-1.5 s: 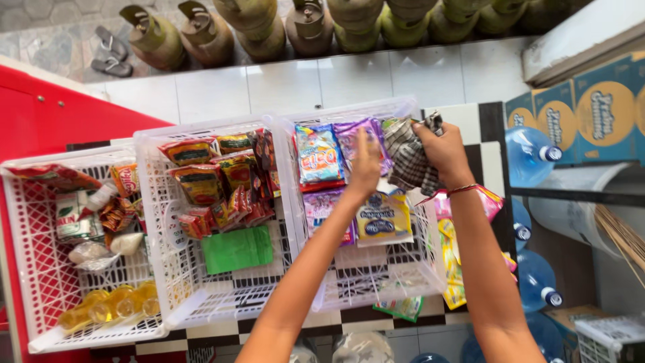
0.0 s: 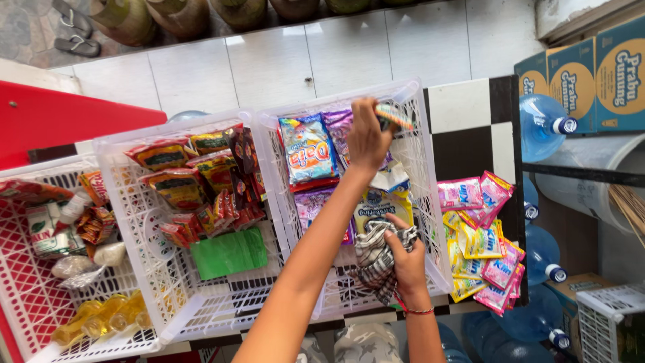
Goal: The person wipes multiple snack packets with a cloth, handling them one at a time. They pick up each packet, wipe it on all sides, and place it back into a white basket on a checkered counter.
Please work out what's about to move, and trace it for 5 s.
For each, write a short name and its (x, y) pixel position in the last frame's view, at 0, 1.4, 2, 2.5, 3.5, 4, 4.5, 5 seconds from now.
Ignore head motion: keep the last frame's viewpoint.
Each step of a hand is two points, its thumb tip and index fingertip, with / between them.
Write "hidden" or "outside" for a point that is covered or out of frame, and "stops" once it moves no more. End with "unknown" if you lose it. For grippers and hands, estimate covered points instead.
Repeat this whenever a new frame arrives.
checkered cloth: (381, 257) (380, 342) outside outside outside outside outside outside
green sachet: (395, 118) (391, 150) stops
green sachet with orange edge: hidden (374, 324) outside outside outside outside outside outside
left hand: (397, 121)/(375, 103) outside outside outside outside outside outside outside
right hand: (387, 233)/(386, 216) (384, 322)/(399, 320) outside outside outside outside outside outside

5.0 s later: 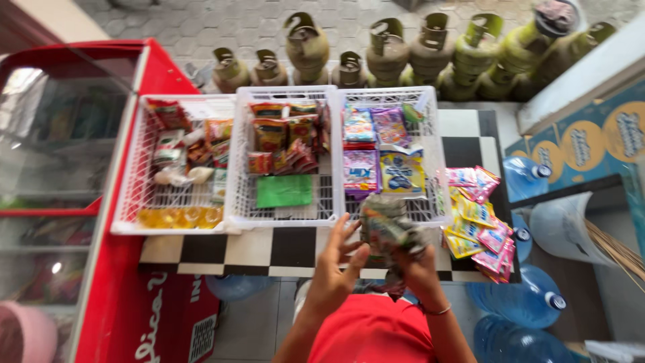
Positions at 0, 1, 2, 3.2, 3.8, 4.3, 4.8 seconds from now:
checkered cloth: (391, 237) (390, 246) (342, 278) (392, 247) (384, 264) (387, 264) (369, 240)
green sachet with orange edge: (379, 224) (346, 217) (333, 218) (389, 273) (349, 222) (334, 229) (300, 247)
left hand: (363, 251)/(345, 216) (328, 212)/(344, 199) (317, 244)/(347, 232) (400, 282)/(378, 223) (339, 201)/(360, 201) (307, 207)/(325, 191) (310, 237)/(279, 212)
right hand: (388, 245)/(391, 226) (386, 257)/(396, 238) (331, 312)/(337, 255) (410, 263)/(398, 238) (388, 286)/(388, 264) (390, 271)/(383, 251) (354, 258)/(350, 241)

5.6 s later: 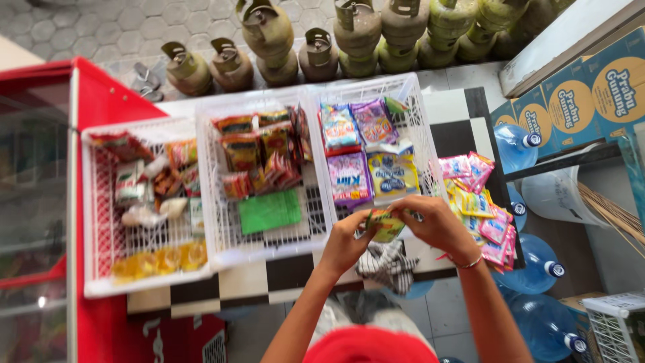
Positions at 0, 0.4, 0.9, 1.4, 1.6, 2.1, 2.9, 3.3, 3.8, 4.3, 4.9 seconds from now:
checkered cloth: (386, 265) (386, 265) (386, 265) (386, 265) (386, 265) (375, 270) (463, 358) (485, 302) (379, 239) (364, 234) (338, 284)
green sachet with orange edge: (384, 223) (394, 119) (397, 101) (399, 110) stops
pink Klin sachet: (495, 226) (495, 226) (495, 226) (495, 226) (495, 226) (495, 226) (506, 231) (433, 285) (408, 285) (372, 284) (316, 244)
left hand: (380, 226)/(377, 212) (387, 118)/(386, 108) (393, 120)/(395, 110) (398, 132)/(399, 115) (404, 157)/(407, 139) (462, 267)/(465, 255) (515, 247)/(528, 233) (454, 285)/(464, 280) (374, 278)/(381, 252) (376, 332)/(352, 276) (316, 309)/(295, 252)
right hand: (395, 214)/(392, 207) (406, 108)/(403, 106) (408, 98)/(406, 97) (436, 202)/(439, 195) (414, 260)/(420, 246) (379, 285)/(376, 272) outside/(475, 359) (479, 325)/(497, 307) (383, 272)/(375, 250) (369, 280)/(361, 246) (342, 311)/(331, 279)

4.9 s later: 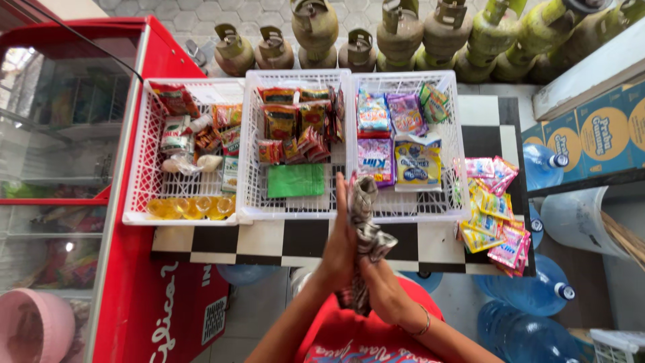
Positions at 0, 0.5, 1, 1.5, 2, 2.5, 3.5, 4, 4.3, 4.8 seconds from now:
checkered cloth: (365, 237) (392, 226) (413, 251) (432, 241) (365, 207) (422, 223) (350, 233) (400, 234) (419, 250) (365, 235)
pink Klin sachet: (352, 197) (380, 224) (377, 258) (366, 231) (359, 221) (373, 240) (384, 248) (391, 252) (387, 253) (360, 239)
left hand: (358, 227)/(344, 183) (362, 259)/(360, 196) (379, 271)/(363, 247) (366, 243)/(371, 220) (341, 235)/(370, 209) (376, 250)/(379, 229) (340, 252)/(347, 227) (395, 269)/(358, 221) (380, 255)/(389, 241) (348, 244)/(369, 235)
right hand: (368, 256)/(360, 230) (378, 253)/(371, 228) (403, 256)/(406, 248) (435, 248)/(430, 227) (376, 240)/(371, 208) (441, 223)/(432, 215) (349, 299)/(347, 261) (400, 250)/(395, 247) (402, 252)/(402, 248) (380, 273)/(372, 242)

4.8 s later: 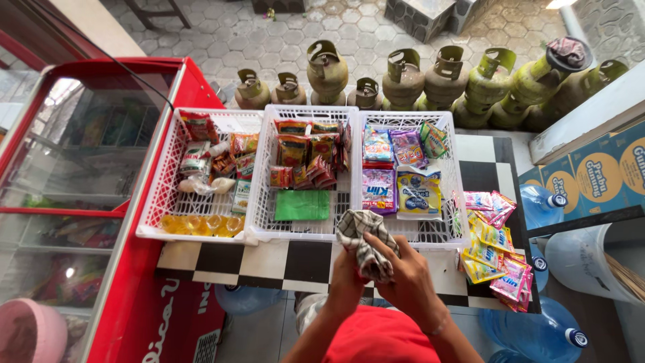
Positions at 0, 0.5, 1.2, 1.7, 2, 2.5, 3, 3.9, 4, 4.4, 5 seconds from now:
checkered cloth: (365, 243) (361, 265) (381, 278) stops
pink Klin sachet: (360, 238) (333, 220) (348, 206) (379, 164) (363, 140) (371, 121) (376, 120) (369, 141) (368, 137) (373, 126) (376, 137)
left hand: (349, 241)/(369, 234) (317, 218)/(337, 201) (350, 213)/(337, 192) (366, 185)/(359, 172) (360, 164)/(356, 162) (369, 150)/(369, 150) (381, 145)/(382, 137) (395, 155)/(371, 138) (395, 150)/(370, 134) (403, 141)/(382, 124) (417, 235)/(416, 218)
right hand: (379, 270)/(372, 237) (371, 278)/(358, 258) (372, 237)/(363, 219) (381, 188)/(379, 180) (370, 169)/(377, 158) (377, 138)/(375, 136) (384, 170)/(391, 160) (408, 206)/(408, 198) (411, 205)/(410, 197) (473, 211)/(468, 210) (459, 191)/(472, 190)

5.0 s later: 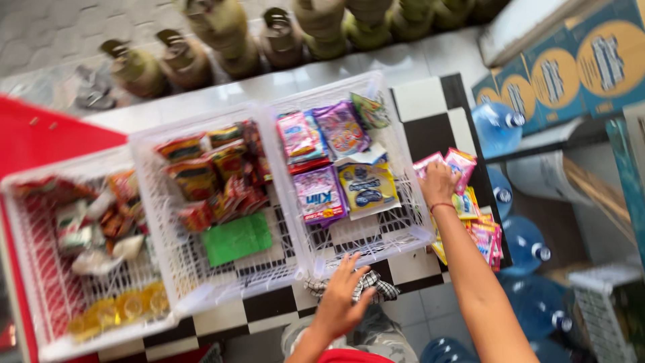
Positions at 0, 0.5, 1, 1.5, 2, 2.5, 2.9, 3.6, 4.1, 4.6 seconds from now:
checkered cloth: (365, 285) (365, 285) (347, 284) (330, 288) (321, 278) (335, 270) (338, 239) (369, 287) (379, 277) (319, 295)
pink Klin sachet: (429, 165) (429, 188) (306, 327) (265, 355) outside outside outside (347, 328) (246, 358) (280, 353)
left hand: (371, 291)/(366, 267) (330, 294)/(332, 275) (301, 331)/(317, 317) outside/(267, 344) outside/(297, 323) outside/(294, 331) outside outside outside/(249, 347) outside/(283, 342)
right hand: (415, 174)/(429, 168) (435, 208)/(439, 198) (348, 334)/(335, 326) (334, 326)/(313, 315) outside outside/(290, 342) (322, 339)/(321, 318) (356, 324)/(355, 309) (374, 337)/(374, 326) outside

